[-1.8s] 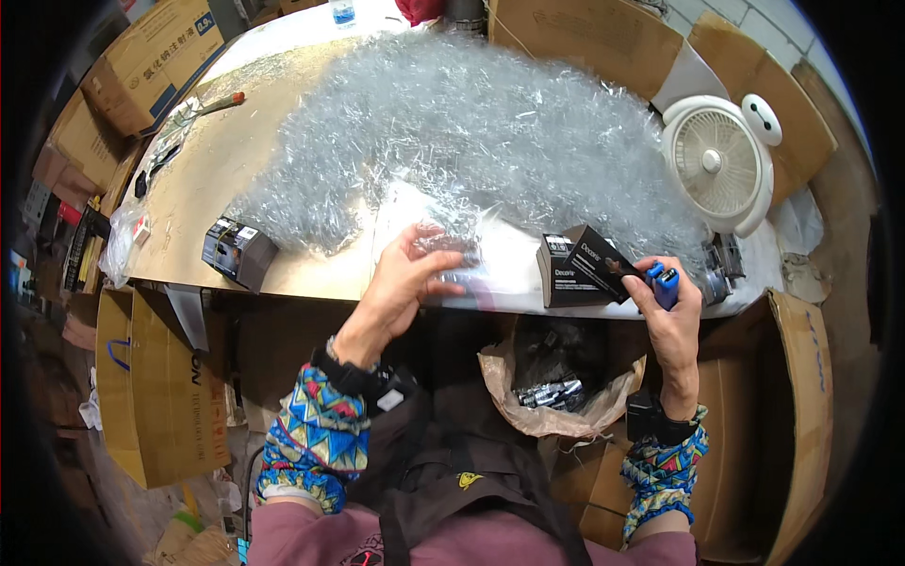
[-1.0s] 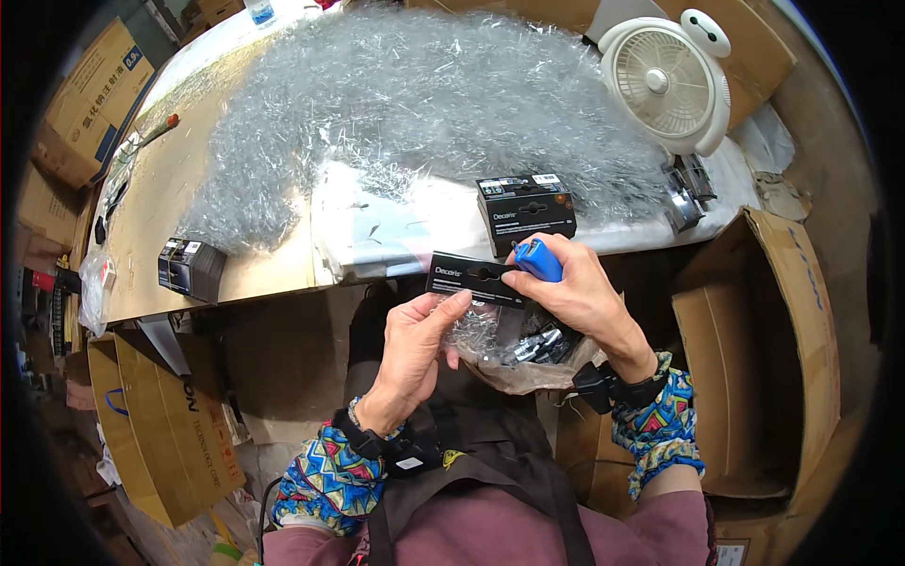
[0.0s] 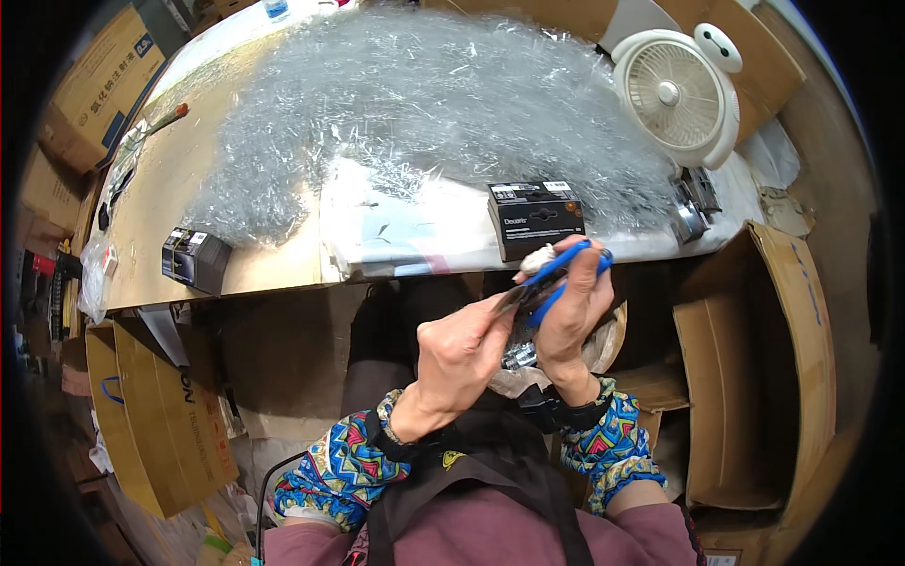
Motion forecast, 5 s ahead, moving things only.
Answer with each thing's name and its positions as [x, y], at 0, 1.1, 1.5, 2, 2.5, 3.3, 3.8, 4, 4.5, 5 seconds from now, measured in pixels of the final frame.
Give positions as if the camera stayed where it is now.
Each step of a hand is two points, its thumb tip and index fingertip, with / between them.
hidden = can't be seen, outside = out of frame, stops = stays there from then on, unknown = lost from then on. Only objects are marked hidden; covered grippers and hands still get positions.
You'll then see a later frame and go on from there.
blue stapler: [557, 279] [608, 212] [593, 257] [549, 256] [562, 254] [563, 277] [592, 248] [581, 226] [614, 215] [561, 245]
black header card: hidden [542, 198] [519, 242] [480, 277] [488, 291] [529, 305] hidden hidden hidden hidden
clear bag of metal hooks: hidden [395, 214] [467, 304] [486, 325] [494, 330] hidden hidden hidden hidden hidden
black header card: hidden hidden hidden hidden hidden hidden [530, 207] [530, 207] [540, 193] [483, 255]
clear bag of metal hooks: hidden hidden hidden hidden hidden hidden hidden [383, 173] [389, 234] [471, 307]
left hand: [509, 311]/[511, 289] [379, 195]/[384, 196] [451, 290]/[457, 277] [470, 295]/[478, 296] [481, 310]/[485, 307] [507, 317]/[507, 298] [393, 181]/[386, 170] [375, 164]/[358, 153] [362, 218]/[366, 204] [463, 301]/[463, 278]
right hand: [588, 249]/[558, 248] [580, 206]/[590, 189] [556, 250]/[560, 240] [518, 273]/[528, 260] [585, 199]/[556, 212] [563, 241]/[557, 248] [558, 242]/[572, 228] [564, 227]/[564, 194] [572, 215]/[581, 203] [524, 256]/[527, 249]

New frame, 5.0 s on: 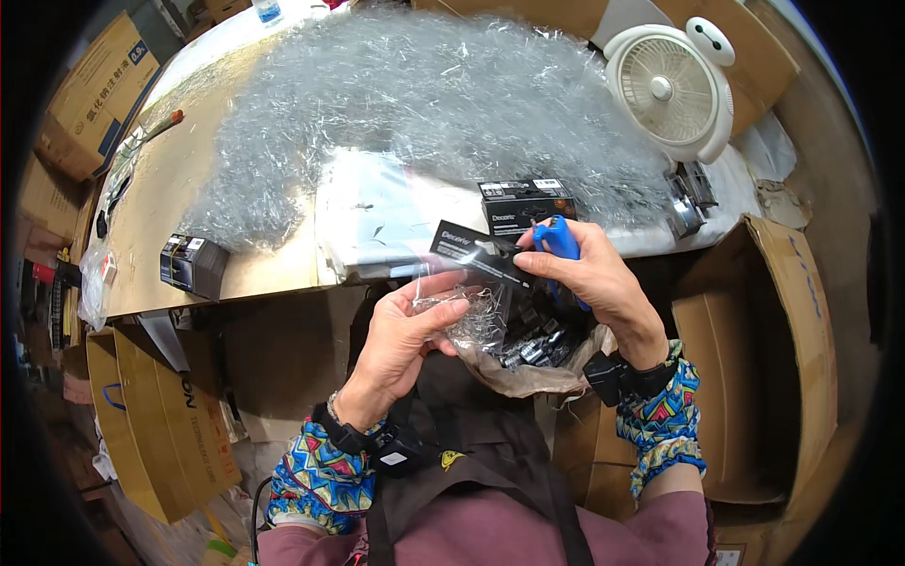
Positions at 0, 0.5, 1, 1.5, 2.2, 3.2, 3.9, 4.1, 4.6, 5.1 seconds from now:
blue stapler: [559, 245] [536, 254] [552, 265] [547, 279] [574, 222] [569, 267] [552, 264] [541, 278] [550, 288] [580, 222]
black header card: [481, 256] [469, 278] [481, 292] [500, 300] hidden hidden hidden hidden hidden hidden
clear bag of metal hooks: [470, 308] [476, 324] [486, 331] hidden hidden hidden hidden hidden hidden hidden
black header card: hidden hidden hidden hidden [522, 210] [494, 267] [484, 297] [478, 296] [509, 320] hidden
clear bag of metal hooks: hidden hidden hidden hidden hidden [471, 323] [488, 336] [490, 335] hidden hidden
left hand: [461, 302]/[462, 280] [460, 293]/[467, 300] [476, 309]/[480, 304] [501, 315]/[502, 296] [409, 154]/[394, 142] [453, 297]/[463, 284] [478, 311]/[484, 310] [481, 313]/[485, 307] [502, 334]/[506, 317] [454, 178]/[446, 171]
right hand: [522, 257]/[525, 249] [508, 277]/[515, 265] [575, 215]/[543, 228] [569, 245]/[544, 250] [557, 229]/[557, 198] [530, 268]/[531, 264] [573, 212]/[545, 228] [558, 232]/[533, 251] [588, 252]/[548, 261] [566, 228]/[565, 197]

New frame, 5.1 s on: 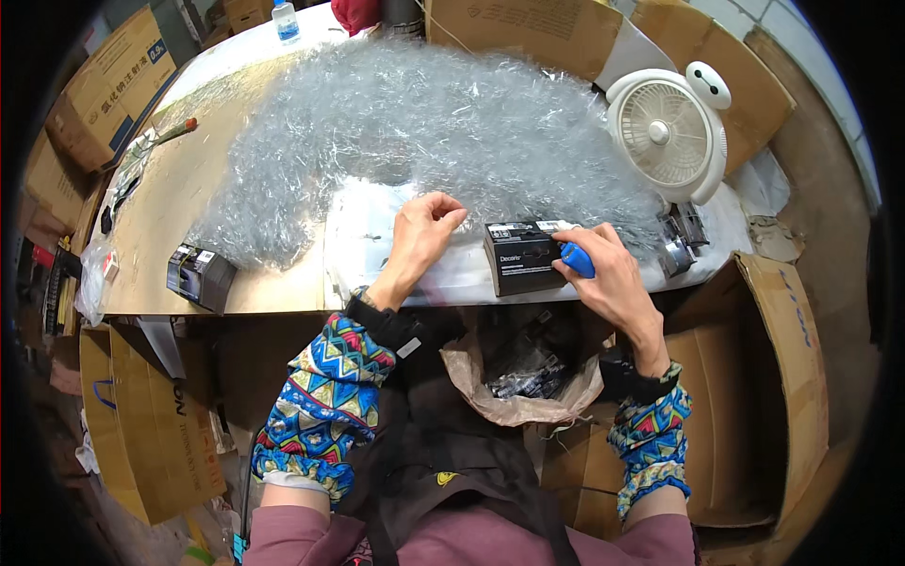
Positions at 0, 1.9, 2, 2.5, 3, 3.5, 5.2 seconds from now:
blue stapler: [577, 260] [545, 304] [545, 305] [554, 324] [585, 276] [608, 250] [562, 309]
black header card: [527, 249] [486, 325] [486, 326] [502, 346] hidden hidden hidden
black header card: hidden hidden hidden hidden [523, 249] [541, 231] [520, 339]
left hand: [460, 212]/[452, 205] [482, 344]/[486, 336] [482, 345]/[486, 336] [501, 353]/[504, 336] [416, 189]/[406, 184] [386, 218]/[383, 208] [513, 350]/[519, 337]
right hand: [564, 265]/[564, 237] [568, 259]/[538, 275] [568, 260]/[538, 277] [595, 291]/[559, 293] [561, 274]/[568, 251] [574, 247]/[584, 233] [580, 280]/[561, 280]

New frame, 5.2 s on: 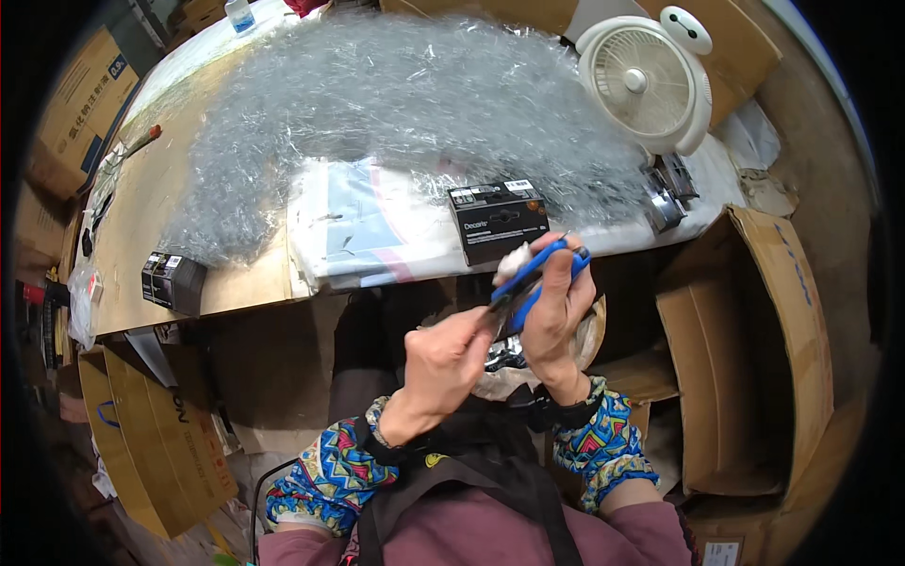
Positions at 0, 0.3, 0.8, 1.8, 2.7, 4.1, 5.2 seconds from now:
blue stapler: [534, 280] [574, 258] [553, 252] [568, 209] [559, 260] [550, 220] [552, 249]
black header card: [499, 212] [499, 212] [499, 212] [501, 201] [464, 299] hidden hidden
clear bag of metal hooks: hidden hidden [419, 205] [452, 314] [472, 345] hidden hidden
black header card: hidden hidden hidden hidden [490, 218] [490, 218] [458, 282]
clear bag of metal hooks: hidden hidden hidden hidden hidden [396, 179] [464, 330]
left hand: [488, 326]/[493, 312] [402, 224]/[396, 211] [396, 197]/[396, 207] [432, 302]/[444, 290] [457, 316]/[470, 323] [398, 177]/[382, 165] [447, 299]/[459, 303]
right hand: [550, 247]/[532, 248] [534, 248]/[548, 246] [529, 252]/[529, 217] [543, 214]/[541, 189] [563, 209]/[548, 216] [537, 226]/[532, 198] [536, 206]/[533, 219]

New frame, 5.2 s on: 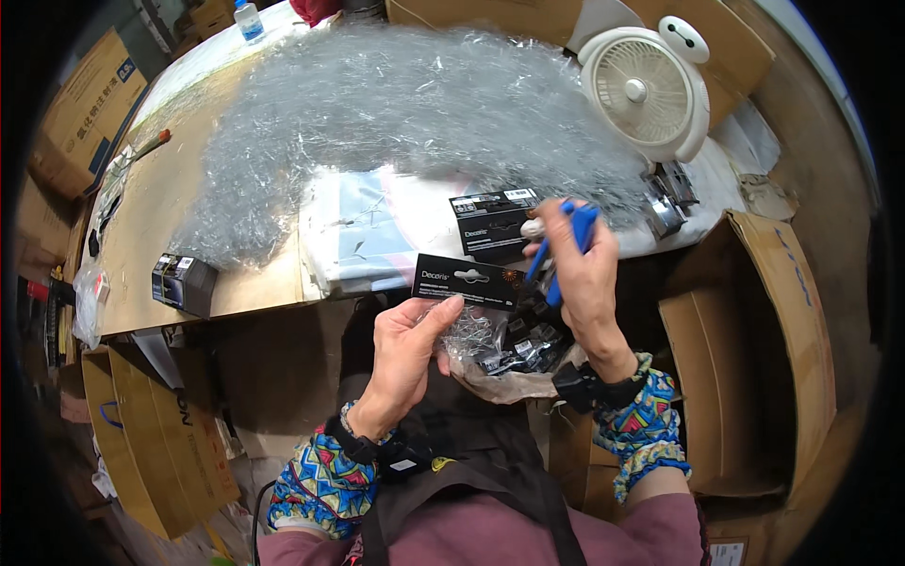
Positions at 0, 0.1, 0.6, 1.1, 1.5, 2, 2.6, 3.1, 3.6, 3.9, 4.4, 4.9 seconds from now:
blue stapler: [557, 250] [561, 241] [534, 268] [537, 282] [564, 267] [569, 188] [584, 206] [555, 242] [569, 246] [513, 282] [580, 219] [534, 279]
black header card: [467, 283] [470, 286] [476, 295] [489, 314] hidden hidden hidden hidden hidden hidden hidden hidden
black header card: hidden hidden hidden [503, 218] [503, 218] [503, 218] [503, 218] [503, 218] [503, 218] [503, 218] [510, 205] [464, 301]
clear bag of metal hooks: hidden hidden hidden hidden hidden hidden hidden hidden [415, 219] [447, 302] [450, 315] [468, 343]
left hand: [455, 300]/[467, 304] [463, 307]/[472, 307] [473, 316]/[473, 302] [488, 323]/[487, 304] [458, 276]/[451, 271] [508, 164]/[517, 143] [453, 201]/[465, 176] [467, 180]/[473, 174] [375, 227]/[382, 225] [418, 282]/[440, 268] [437, 303]/[449, 288] [465, 327]/[472, 316]
right hand: [541, 208]/[538, 222] [576, 189]/[554, 203] [557, 219]/[526, 237] [565, 246]/[531, 254] [526, 260]/[539, 258] [561, 194]/[570, 171] [559, 209]/[568, 181] [539, 252]/[533, 215] [531, 245]/[543, 211] [473, 283]/[483, 270] [549, 216]/[558, 197] [499, 299]/[504, 289]

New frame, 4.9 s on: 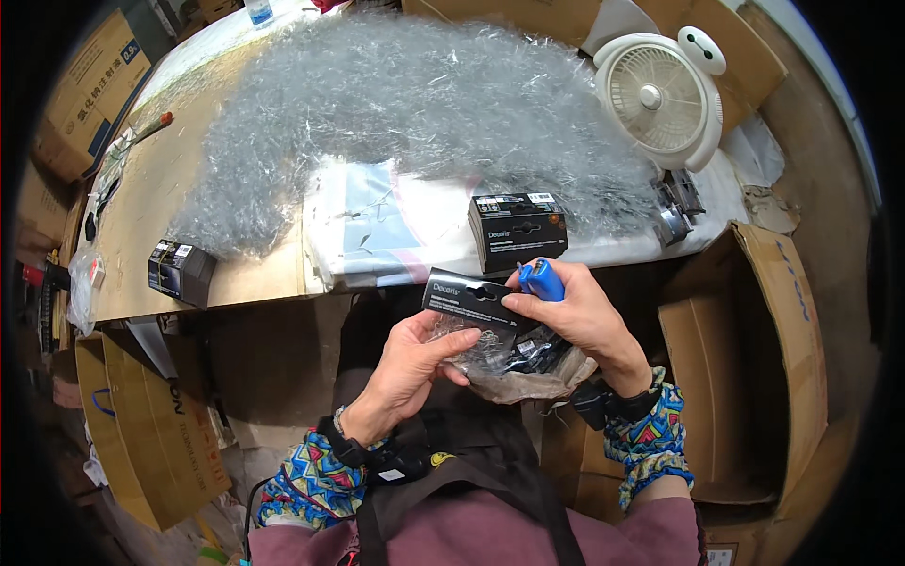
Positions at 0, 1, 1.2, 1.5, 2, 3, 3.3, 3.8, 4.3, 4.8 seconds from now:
blue stapler: [543, 282] [547, 295] [547, 297] [580, 279] [576, 230] [576, 284] [557, 288] [547, 280] [552, 282] [543, 299]
black header card: [474, 301] [497, 325] [498, 322] hidden hidden hidden hidden hidden hidden hidden
clear bag of metal hooks: [474, 344] [504, 354] hidden hidden hidden hidden hidden hidden hidden hidden
black header card: [519, 224] [519, 224] [519, 224] [519, 224] [519, 224] [502, 259] [480, 293] [478, 301] [481, 318] [490, 324]
clear bag of metal hooks: hidden hidden hidden hidden hidden [449, 316] [470, 343] [482, 349] [483, 355] hidden
left hand: [472, 328]/[479, 316] [499, 342]/[503, 338] [501, 333]/[500, 321] [458, 262]/[452, 254] [411, 157]/[405, 154] [432, 309]/[434, 295] [468, 334]/[469, 314] [468, 319]/[481, 324] [478, 334]/[483, 328] [492, 336]/[496, 324]
right hand: [507, 301]/[512, 291] [565, 250]/[541, 270] [570, 272]/[550, 274] [538, 272]/[554, 267] [559, 237]/[557, 209] [543, 270]/[543, 262] [520, 289]/[520, 282] [511, 299]/[516, 288] [574, 234]/[543, 249] [552, 262]/[536, 271]

